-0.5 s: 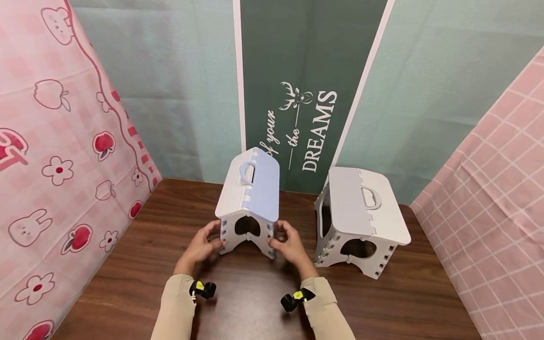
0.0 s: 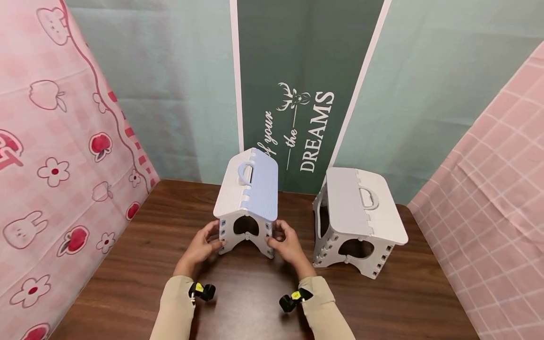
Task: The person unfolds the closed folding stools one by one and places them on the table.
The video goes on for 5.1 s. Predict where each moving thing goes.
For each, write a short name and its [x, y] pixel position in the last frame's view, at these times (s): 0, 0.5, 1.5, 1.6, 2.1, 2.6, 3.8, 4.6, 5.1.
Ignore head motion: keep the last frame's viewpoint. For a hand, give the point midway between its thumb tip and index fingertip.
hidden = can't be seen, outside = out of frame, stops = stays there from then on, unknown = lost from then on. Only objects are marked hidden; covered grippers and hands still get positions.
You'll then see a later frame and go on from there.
left hand: [228, 235] [227, 235] [222, 229] [221, 228] [218, 224] [218, 219] [241, 208] stops
right hand: [273, 236] [271, 236] [279, 225] [280, 224] [280, 222] [277, 216] [257, 206] stops

